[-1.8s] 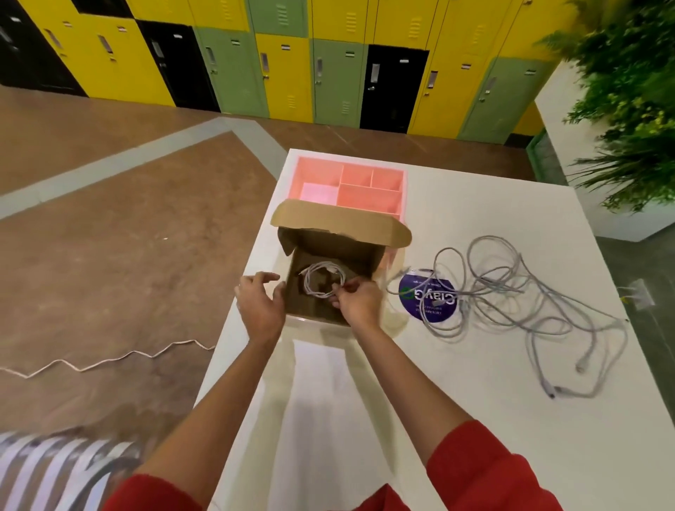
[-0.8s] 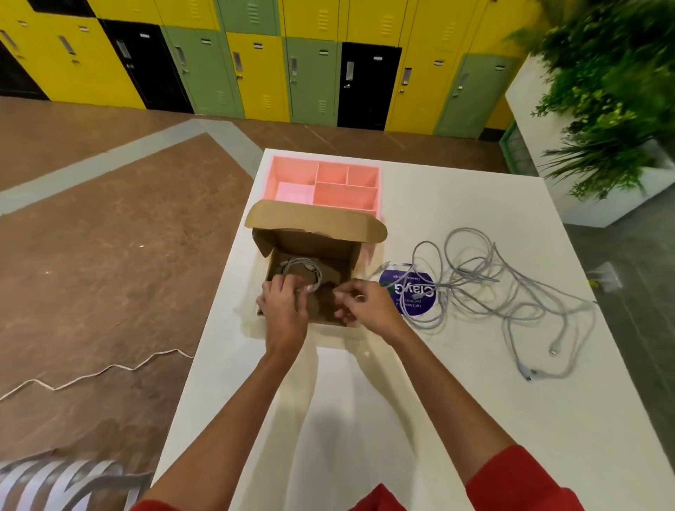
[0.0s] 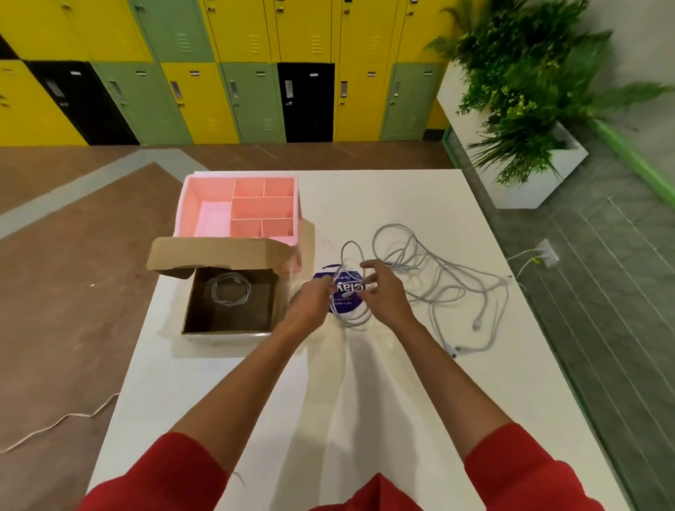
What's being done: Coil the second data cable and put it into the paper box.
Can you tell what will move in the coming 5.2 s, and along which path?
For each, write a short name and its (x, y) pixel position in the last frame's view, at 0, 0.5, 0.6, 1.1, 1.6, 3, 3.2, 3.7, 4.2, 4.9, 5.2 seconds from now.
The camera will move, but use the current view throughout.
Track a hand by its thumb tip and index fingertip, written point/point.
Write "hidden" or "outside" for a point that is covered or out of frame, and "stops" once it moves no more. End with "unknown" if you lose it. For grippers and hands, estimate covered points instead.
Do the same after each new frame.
gray data cable: (351, 288) (371, 274) (378, 269) (373, 264) (365, 309) (387, 292) (381, 285) (377, 264) (390, 255) (360, 263) (353, 266)
left hand: (328, 291)/(332, 292) (377, 249)/(383, 265) (383, 245)/(384, 272) (361, 218)/(383, 211) (357, 253)/(359, 237) (377, 266)/(384, 294) (366, 256)/(369, 284) (360, 234)/(402, 236) (368, 253)/(406, 261) (368, 225)/(392, 212) (360, 224)/(371, 209)
right hand: (361, 292)/(361, 269) (384, 243)/(377, 246) (400, 230)/(389, 237) (388, 273)/(384, 289) (371, 331)/(368, 347) (408, 260)/(404, 301) (404, 254)/(423, 292) (407, 258)/(396, 280) (438, 231)/(422, 251) (373, 291)/(366, 311) (362, 297)/(367, 320)

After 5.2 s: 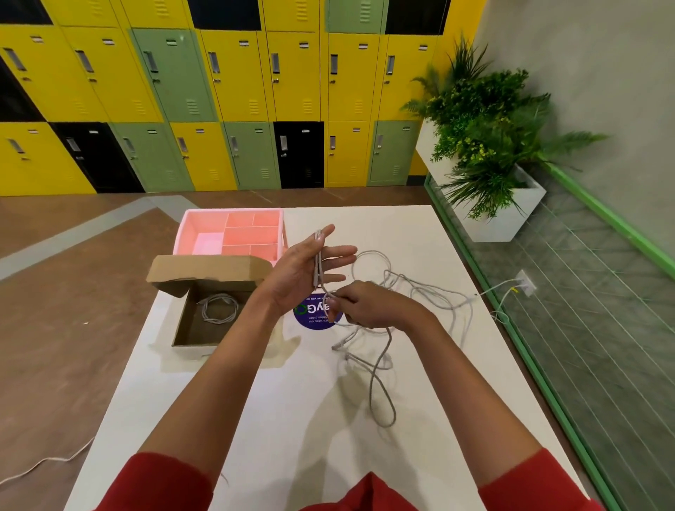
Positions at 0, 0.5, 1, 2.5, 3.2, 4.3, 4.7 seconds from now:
gray data cable: (324, 276) (339, 286) (348, 290) (329, 282) (339, 280) (356, 303) (356, 295)
left hand: (325, 236)/(336, 227) (343, 278)/(362, 284) (347, 269)/(340, 285) (324, 235)/(341, 234) (352, 272)/(344, 269) (347, 267)/(343, 292) (353, 265)/(342, 288)
right hand: (327, 297)/(332, 317) (350, 246)/(360, 263) (352, 250)/(352, 277) (347, 328)/(344, 327) (346, 311)/(345, 317) (362, 262)/(355, 293) (361, 249)/(365, 265)

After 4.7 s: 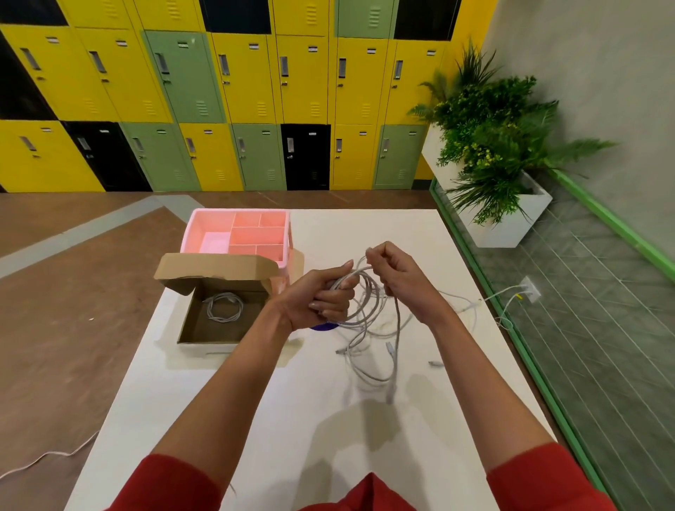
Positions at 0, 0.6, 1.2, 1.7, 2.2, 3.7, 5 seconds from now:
gray data cable: (361, 296) (346, 281) (357, 287) (349, 265) (349, 266) (342, 259) (348, 271)
left hand: (358, 267)/(348, 289) (342, 249)/(325, 272) (352, 257)/(344, 280) (329, 235)/(343, 253) (326, 237)/(329, 264) (332, 229)/(318, 253) (340, 240)/(338, 266)
right hand: (367, 250)/(370, 267) (359, 267)/(358, 285) (366, 219)/(365, 232) (350, 259)/(354, 277) (360, 253)/(368, 269) (374, 286)/(370, 297) (353, 276)/(365, 255)

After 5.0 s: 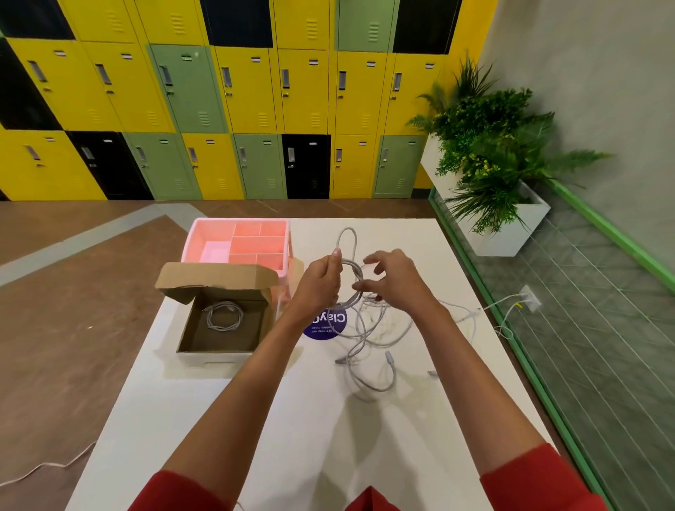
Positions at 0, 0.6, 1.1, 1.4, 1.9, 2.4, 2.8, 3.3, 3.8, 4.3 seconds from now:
gray data cable: (347, 280) (349, 276) (347, 282) (348, 286) (350, 290) (366, 303) (357, 297) (347, 290) (327, 278) (318, 273)
left hand: (339, 250)/(337, 276) (337, 244)/(343, 272) (333, 253)/(342, 279) (334, 257)/(342, 281) (331, 265)/(343, 277) (374, 283)/(367, 293) (362, 273)/(359, 286) (351, 268)/(349, 278) (326, 257)/(324, 268) (312, 246)/(313, 261)
right hand: (352, 285)/(364, 264) (345, 263)/(356, 266) (345, 258)/(347, 270) (339, 256)/(337, 268) (384, 205)/(376, 224) (410, 231)/(399, 242) (381, 278)/(370, 283) (352, 274)/(351, 298) (353, 298)/(356, 292) (356, 291)/(346, 294)

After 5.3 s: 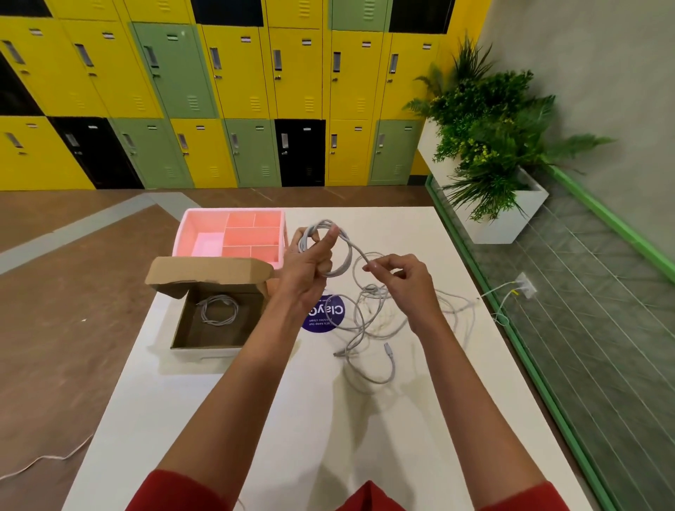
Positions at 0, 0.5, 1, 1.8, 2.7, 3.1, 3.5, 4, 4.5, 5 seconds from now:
gray data cable: (327, 249) (338, 251) (360, 257) (353, 251) (340, 247) (351, 250) (355, 253) (357, 256) (363, 257) (367, 267)
left hand: (335, 232)/(318, 234) (320, 222)/(332, 240) (343, 244)/(351, 260) (339, 237)/(336, 236) (318, 231)/(324, 233) (328, 238)/(337, 241) (330, 244)/(341, 252) (335, 251)/(347, 258) (342, 252)/(340, 255) (343, 254)/(345, 257)
right hand: (368, 262)/(364, 266) (368, 262)/(348, 251) (376, 249)/(369, 252) (361, 264)/(374, 264) (354, 270)/(361, 271) (360, 266)/(364, 273) (362, 265)/(365, 273) (361, 265)/(352, 269) (362, 270)/(359, 261) (359, 276)/(359, 270)

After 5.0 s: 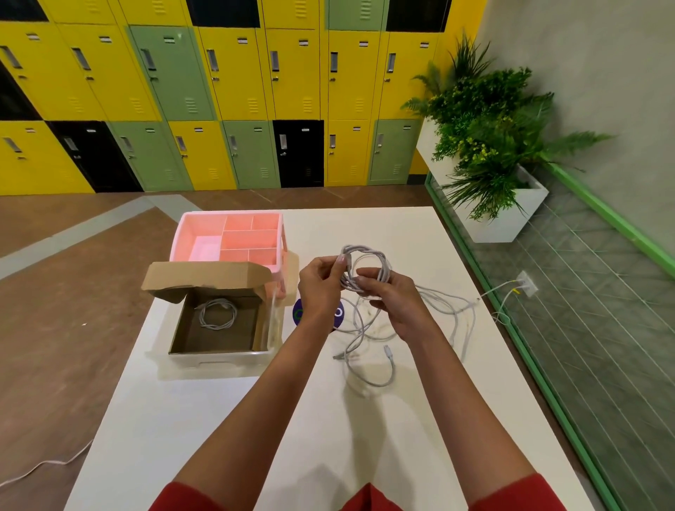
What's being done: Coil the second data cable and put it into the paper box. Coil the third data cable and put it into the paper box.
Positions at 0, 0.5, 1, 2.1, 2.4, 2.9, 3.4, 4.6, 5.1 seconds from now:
gray data cable: (365, 270) (374, 292) (372, 293) (362, 298) (358, 305) (358, 309) (302, 336) (209, 334) (206, 329)
left hand: (341, 257)/(343, 260) (360, 273)/(360, 279) (368, 289)/(370, 284) (348, 277)/(354, 281) (346, 282)/(351, 283) (350, 312)/(344, 301) (291, 338)/(290, 327) (193, 322)/(196, 314) (248, 325)/(248, 324)
right hand: (357, 279)/(357, 273) (373, 267)/(369, 265) (378, 266)/(381, 265) (374, 274)/(374, 274) (370, 283)/(366, 279) (371, 290)/(367, 284) (324, 337)/(322, 327) (231, 332)/(237, 327) (277, 339)/(274, 334)

